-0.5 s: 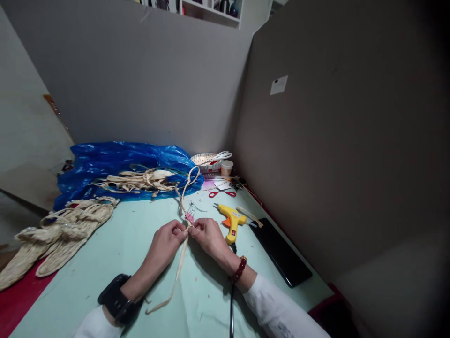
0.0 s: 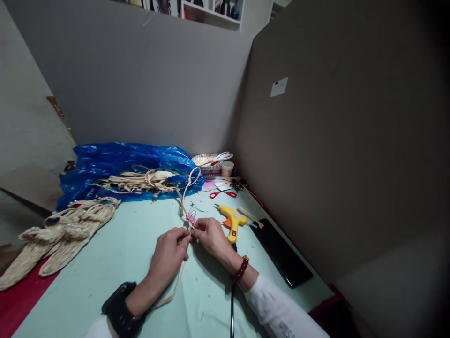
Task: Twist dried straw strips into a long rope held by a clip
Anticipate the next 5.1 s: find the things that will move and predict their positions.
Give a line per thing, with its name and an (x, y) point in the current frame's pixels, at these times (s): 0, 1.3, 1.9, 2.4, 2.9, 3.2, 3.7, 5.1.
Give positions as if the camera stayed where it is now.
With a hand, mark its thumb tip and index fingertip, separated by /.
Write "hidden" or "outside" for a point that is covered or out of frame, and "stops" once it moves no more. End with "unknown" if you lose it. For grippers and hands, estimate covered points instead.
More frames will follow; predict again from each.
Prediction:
left hand: (191, 235)/(192, 243) (190, 231)/(184, 238) (189, 233)/(181, 240) (190, 236)/(185, 243) (188, 235)/(184, 248) (191, 238)/(194, 247) (194, 240)/(194, 248) (188, 234)/(183, 240)
right hand: (195, 233)/(193, 236) (197, 235)/(196, 243) (186, 252)/(185, 255) (189, 234)/(187, 240) (194, 232)/(193, 242) (194, 234)/(192, 243) (193, 235)/(192, 242) (196, 237)/(198, 244)

